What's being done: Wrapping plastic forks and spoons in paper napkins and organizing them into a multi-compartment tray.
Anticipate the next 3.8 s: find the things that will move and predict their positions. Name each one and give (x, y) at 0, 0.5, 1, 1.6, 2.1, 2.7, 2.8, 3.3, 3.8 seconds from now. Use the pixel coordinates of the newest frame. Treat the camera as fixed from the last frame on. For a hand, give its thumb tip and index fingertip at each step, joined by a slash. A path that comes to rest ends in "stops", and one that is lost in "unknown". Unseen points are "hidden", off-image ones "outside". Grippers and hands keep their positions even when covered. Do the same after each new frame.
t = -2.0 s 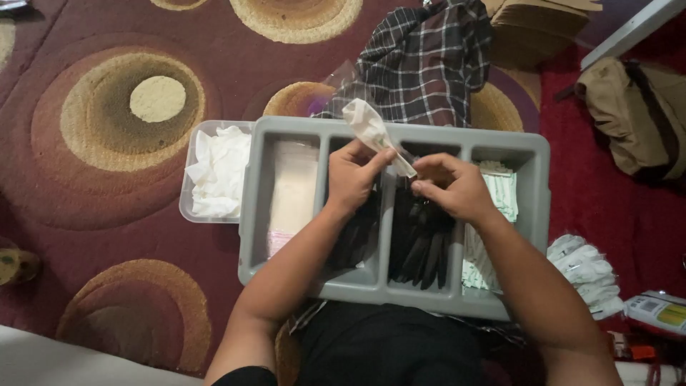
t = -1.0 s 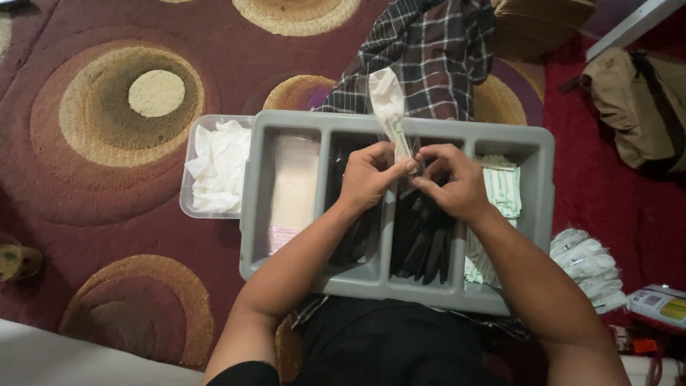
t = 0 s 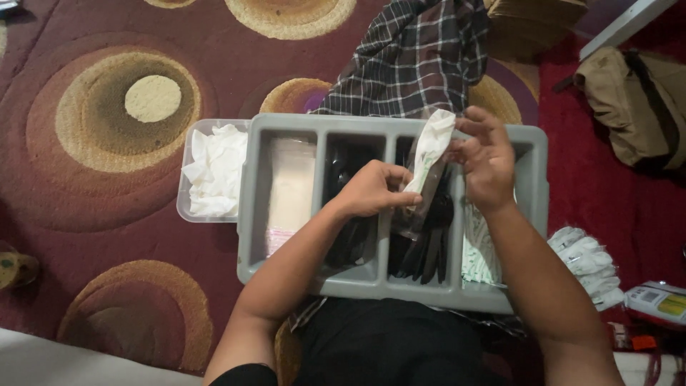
napkin-wrapped cutlery in clear plastic sleeve: (427, 159) (435, 168) (437, 178) (442, 186) (412, 138) (426, 135) (431, 131) (473, 114) (579, 139)
left hand: (418, 202)/(414, 195) (418, 212)/(416, 205) (415, 221)/(413, 212) (417, 225)/(415, 228) (410, 179)/(402, 186) (415, 186)/(409, 191) (416, 186)/(412, 190) (397, 169)/(404, 175) (387, 176)/(388, 157)
right hand: (475, 139)/(472, 111) (473, 130)/(469, 136) (477, 132)/(460, 128) (458, 138)/(457, 142) (438, 166)/(432, 144) (437, 159)/(428, 143) (441, 154)/(432, 140) (486, 131)/(476, 119) (624, 146)/(622, 130)

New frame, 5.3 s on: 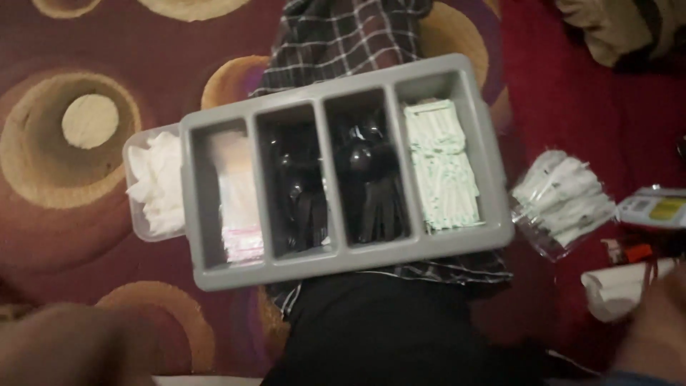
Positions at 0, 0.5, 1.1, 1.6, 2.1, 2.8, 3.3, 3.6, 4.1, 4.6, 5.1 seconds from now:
left hand: (199, 139)/(153, 127) (181, 161)/(157, 156) (106, 126)/(56, 117) (271, 99)/(242, 77) (277, 112)/(270, 103) stops

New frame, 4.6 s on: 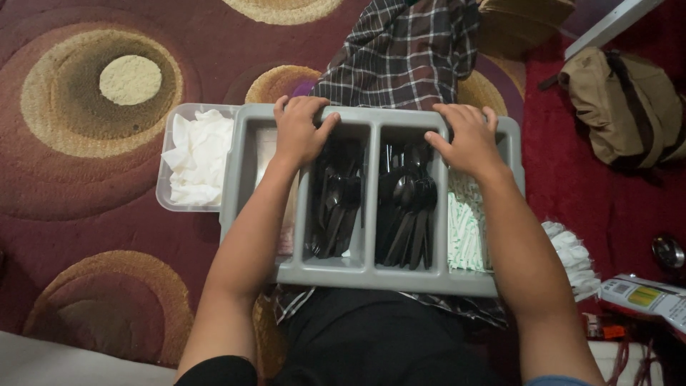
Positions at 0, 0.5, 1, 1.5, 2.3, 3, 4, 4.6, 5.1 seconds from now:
left hand: (336, 113)/(328, 103) (336, 114)/(329, 104) (336, 113)/(329, 102) (336, 114)/(329, 103) (336, 113)/(329, 102) (335, 113)/(329, 102) (336, 113)/(327, 100) (335, 110)/(327, 99) (316, 108)/(302, 87)

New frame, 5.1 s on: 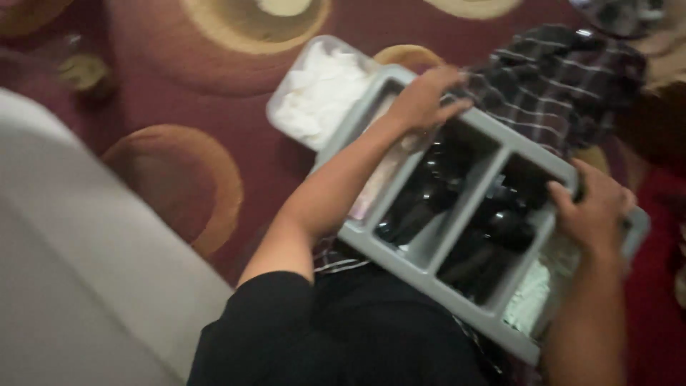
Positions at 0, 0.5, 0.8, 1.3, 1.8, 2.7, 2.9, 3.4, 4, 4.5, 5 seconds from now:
white paper napkin: hidden hidden hidden hidden (369, 63) (556, 195) (561, 195) (559, 193) (553, 189) (553, 188) (561, 190)
left hand: (465, 107)/(463, 82) (314, 74)/(302, 65) (312, 76)/(309, 75) (307, 87)/(310, 75) (342, 66)/(353, 56) (528, 181)/(533, 176) (530, 181)/(535, 178) (544, 214)/(562, 173) (535, 172)/(539, 169) (532, 166)/(537, 160) (530, 173)/(536, 163)
right hand: (555, 190)/(574, 163) (558, 192)/(577, 172) (561, 190)/(580, 169) (556, 190)/(572, 167) (554, 194)/(571, 171) (542, 204)/(568, 175) (560, 194)/(576, 178) (563, 196)/(576, 184) (568, 195)/(581, 184) (597, 191)/(585, 186) (557, 222)/(601, 172)

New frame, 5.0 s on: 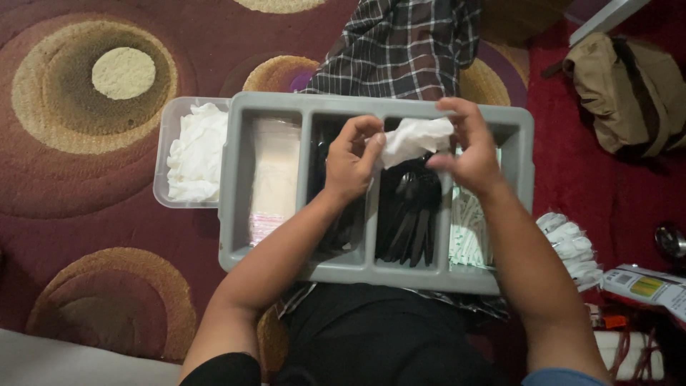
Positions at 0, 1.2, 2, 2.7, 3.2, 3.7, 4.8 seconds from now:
white paper napkin: (414, 139) (440, 121) (407, 149) (400, 150) (408, 145) (407, 148) (385, 127)
left hand: (380, 138)/(381, 126) (348, 114)/(349, 106) (433, 187)/(413, 144) (407, 162)/(409, 144) (386, 137)/(388, 133) (383, 140)/(384, 130) (366, 126)/(368, 119)
right hand: (422, 171)/(440, 103) (498, 101)/(513, 88) (436, 168)/(419, 124) (403, 165)/(405, 147) (429, 141)/(438, 129) (440, 134)/(447, 128) (405, 158)/(426, 117)

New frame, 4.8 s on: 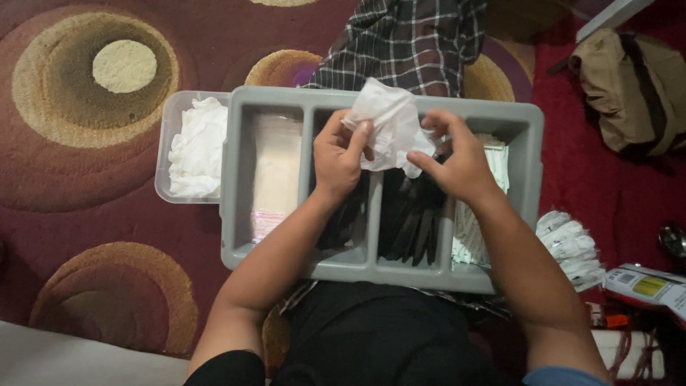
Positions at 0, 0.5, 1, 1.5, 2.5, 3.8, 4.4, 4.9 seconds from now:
white paper napkin: (388, 124) (374, 133) (377, 117) (460, 106) (459, 134) (456, 143) (462, 139) (470, 106)
left hand: (368, 123)/(370, 116) (357, 129)/(358, 125) (333, 119)/(338, 102) (458, 90)/(468, 78) (415, 195)/(407, 189) (421, 200)/(428, 177) (424, 186)/(422, 166) (406, 150)/(389, 160)
right hand: (407, 156)/(429, 115) (403, 160)/(411, 132) (443, 132)/(449, 113) (458, 172)/(477, 136) (483, 129)/(479, 109) (478, 130)/(470, 117) (483, 125)/(479, 106) (453, 156)/(485, 102)

